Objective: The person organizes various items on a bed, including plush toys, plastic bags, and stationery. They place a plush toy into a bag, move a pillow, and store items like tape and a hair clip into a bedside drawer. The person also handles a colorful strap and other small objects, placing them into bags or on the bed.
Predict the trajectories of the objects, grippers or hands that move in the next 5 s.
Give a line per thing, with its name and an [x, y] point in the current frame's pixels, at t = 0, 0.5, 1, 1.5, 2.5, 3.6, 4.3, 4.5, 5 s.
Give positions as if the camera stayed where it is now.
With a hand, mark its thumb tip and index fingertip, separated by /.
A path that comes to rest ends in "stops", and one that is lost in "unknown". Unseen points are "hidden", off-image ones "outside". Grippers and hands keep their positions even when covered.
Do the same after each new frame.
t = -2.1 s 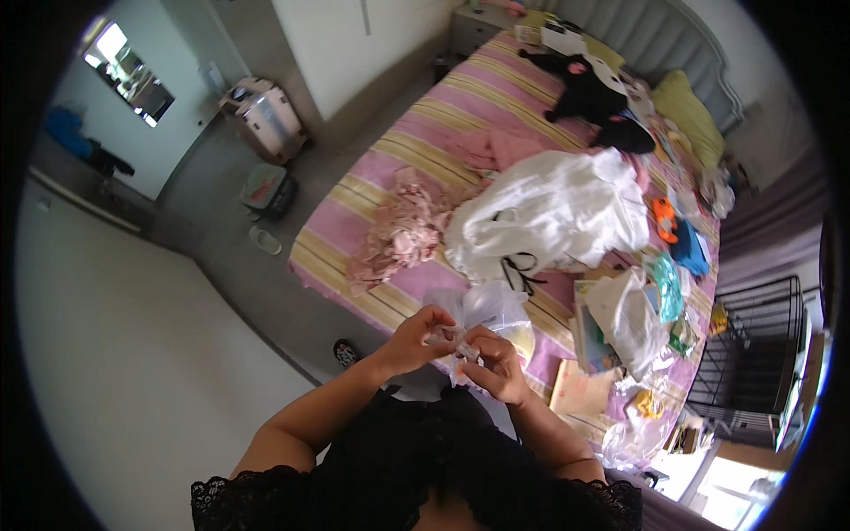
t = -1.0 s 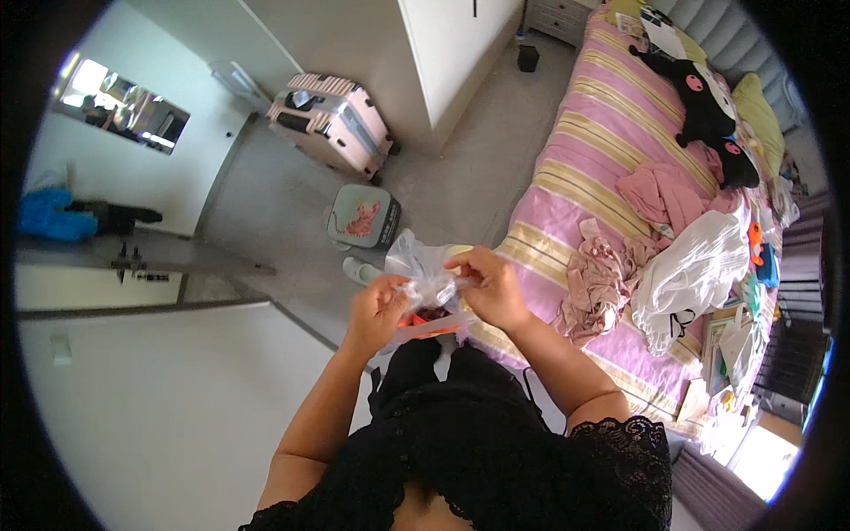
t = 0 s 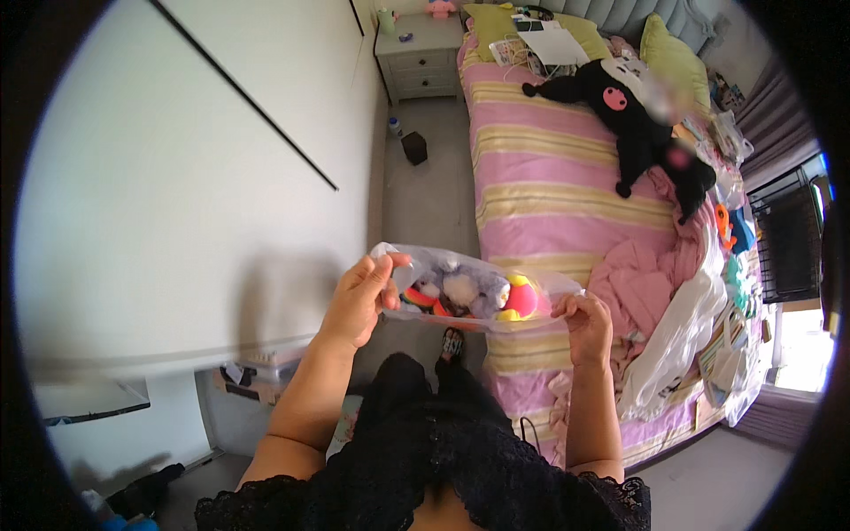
clear plastic bag of toys: [467, 289] [444, 62] [428, 51] [408, 47] outside [517, 25] [516, 21] [524, 21] [530, 44]
small purple toy: [405, 37] [405, 37] [405, 37] [405, 37] [438, 61] hidden hidden hidden hidden
small teal and white figurine: hidden [522, 12] [522, 12] [522, 12] [522, 12] [522, 12] [529, 12] [524, 31] [528, 40]
left hand: [382, 256]/[401, 267] [391, 22]/[407, 32] [404, 29]/[409, 41] [397, 48]/[401, 60] outside/[429, 5] [504, 16]/[512, 31] [503, 12]/[511, 27] [505, 9]/[512, 26] [509, 8]/[515, 28]
right hand: [580, 298]/[572, 306] [521, 74]/[520, 74] [481, 63]/[487, 68] [421, 50]/[420, 42] [441, 60]/[442, 61] [518, 21]/[521, 22] [526, 18]/[533, 15] [523, 34]/[520, 36] [564, 81]/[570, 77]

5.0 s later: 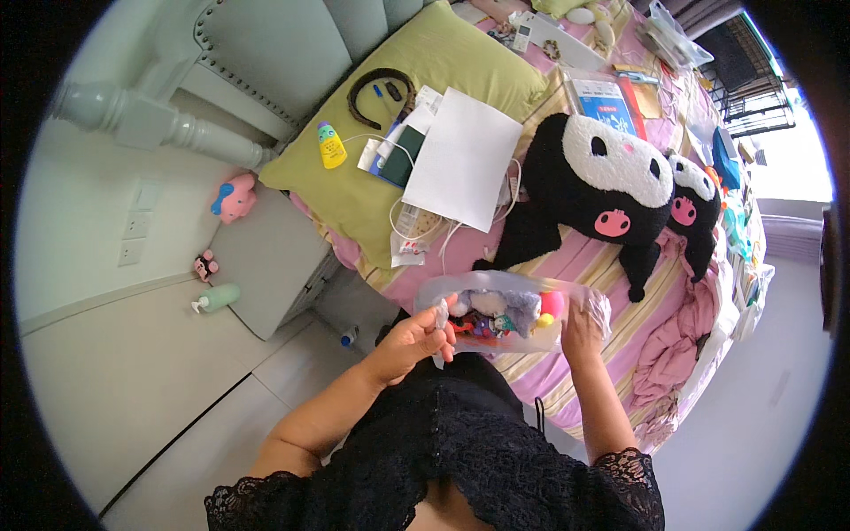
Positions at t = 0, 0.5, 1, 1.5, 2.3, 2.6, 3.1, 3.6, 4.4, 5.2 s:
clear plastic bag of toys: [502, 313] [561, 318] [556, 306] [554, 305] [556, 301] [559, 305] [559, 306] [560, 305] [562, 309] [581, 308]
small teal and white figurine: [502, 324] [559, 329] hidden hidden hidden hidden hidden hidden hidden hidden
small black clip: [393, 90] [393, 90] [393, 90] [393, 90] [376, 88] hidden hidden hidden hidden hidden
white paper sheet: [462, 159] [462, 159] [462, 159] [462, 159] [462, 159] [462, 159] [469, 156] [542, 173] [483, 233] [432, 116]
small white cardboard box: hidden hidden hidden hidden hidden hidden hidden [502, 133] [502, 133] [548, 158]
left hand: [441, 334]/[453, 302] [527, 347]/[533, 326] [486, 276]/[489, 268] [359, 111]/[344, 115] [385, 90]/[369, 91] [423, 143]/[394, 119] [454, 191]/[431, 155] [501, 228]/[509, 219] [429, 189]/[437, 180] [520, 174]/[522, 161]
right hand: [574, 314]/[576, 294] [599, 357]/[619, 332] [556, 338]/[573, 320] [532, 357]/[550, 346] [538, 343]/[553, 334] [537, 353]/[554, 339] [535, 350]/[551, 341] [531, 351]/[546, 345] [531, 356]/[543, 343] [587, 354]/[598, 345]

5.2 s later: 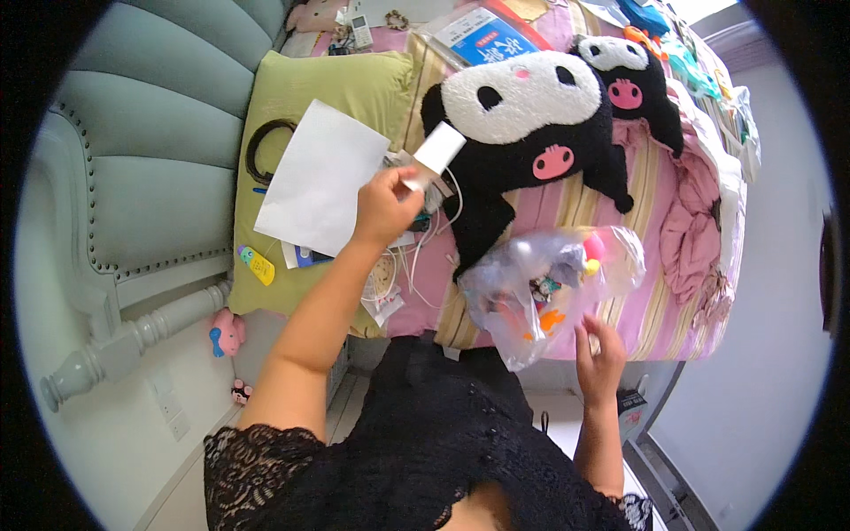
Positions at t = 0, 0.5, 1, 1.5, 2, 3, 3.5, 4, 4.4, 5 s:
small white cardboard box: [436, 153] [541, 351] [621, 329] [616, 334] [526, 296] [569, 300] [572, 307] [580, 310] [581, 310] [590, 312]
clear zip pouches with teal trim: [428, 206] [428, 206] [428, 206] [414, 199] [543, 333] [578, 329] [580, 332] [584, 337] [584, 337] [590, 343]
clear packet of white tissues: [320, 184] [320, 184] [320, 184] [320, 184] [320, 184] [366, 168] [351, 185] [304, 173] [284, 189] [380, 195]
dark gray case: [387, 214] [387, 214] [387, 214] [387, 214] [387, 214] [387, 214] [387, 214] [387, 214] [387, 214] [413, 216]
left hand: [416, 192]/[412, 175] [521, 387]/[540, 365] [415, 240]/[409, 233] [404, 194]/[399, 195] [532, 323]/[530, 316] [347, 191]/[338, 181] [326, 228]/[328, 222] [302, 211]/[305, 209] [288, 228]/[269, 238] [409, 233]/[400, 234]
right hand: [578, 331]/[587, 316] [520, 345]/[518, 326] [605, 331]/[599, 321] [597, 343]/[596, 323] [530, 352]/[534, 313] [585, 324]/[585, 311] [586, 331]/[586, 317] [591, 337]/[589, 322] [591, 336]/[591, 323] [596, 339]/[595, 327]

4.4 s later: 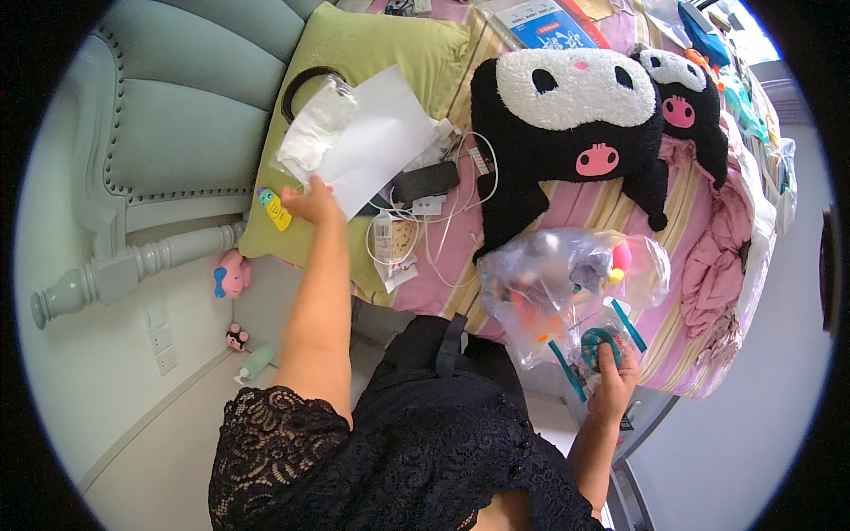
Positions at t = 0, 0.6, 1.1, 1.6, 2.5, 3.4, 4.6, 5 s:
white paper sheet: [379, 139] [379, 139] [379, 139] [379, 139] [379, 139] [379, 139] [389, 90] [488, 105]
small white cardboard box: [600, 317] [609, 322] [599, 319] [605, 319] [563, 285] [599, 305] [589, 302] [591, 295]
clear zip pouches with teal trim: [596, 346] [598, 351] [587, 348] [588, 345] [546, 336] [577, 346] [565, 345] [567, 340]
clear packet of white tissues: [316, 131] [445, 187] stops
dark gray case: [426, 182] [445, 186] [484, 240] [470, 240] [442, 241] stops
small pink packet: [478, 161] [478, 161] [478, 161] [473, 156] [528, 319] hidden hidden hidden
cotton swab packet: [394, 248] [394, 248] [394, 248] [394, 248] [394, 248] [374, 209] [379, 244] [379, 244]
stack of blue and green booklets and papers: [329, 208] [329, 208] [329, 208] [329, 208] [329, 208] [329, 208] [400, 148] [435, 144]
left hand: [313, 176]/[291, 183] [438, 203]/[428, 203] [489, 271]/[462, 249] [481, 166]/[472, 171] [518, 318]/[521, 315] [355, 211]/[347, 203] [407, 175]/[396, 159] [460, 183]/[453, 153]
right hand: [605, 347]/[607, 333] [609, 351]/[610, 339] [598, 349]/[599, 333] [599, 348]/[599, 337] [566, 320]/[559, 299] [592, 335]/[598, 313] [583, 333]/[589, 312] [586, 327]/[592, 304]

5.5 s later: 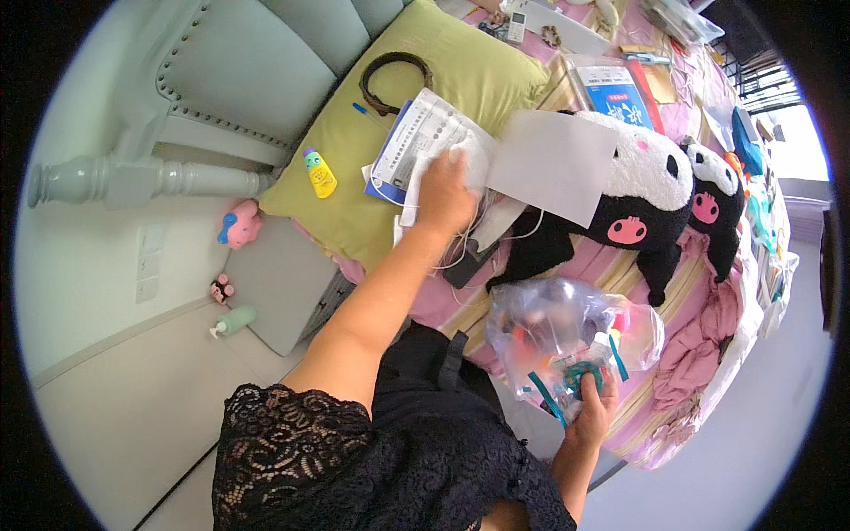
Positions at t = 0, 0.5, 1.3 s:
white paper sheet: [554, 167] [552, 149] [460, 123]
small white cardboard box: [600, 349] [605, 373] [603, 385]
clear zip pouches with teal trim: [579, 378] [583, 399] [581, 409]
stack of blue and green booklets and papers: [425, 157] [439, 182] [439, 182]
left hand: [473, 191]/[461, 154] [535, 182]/[539, 159] [538, 259]/[541, 238]
right hand: [587, 376]/[595, 358] [590, 397]/[599, 379] [591, 407]/[597, 393]

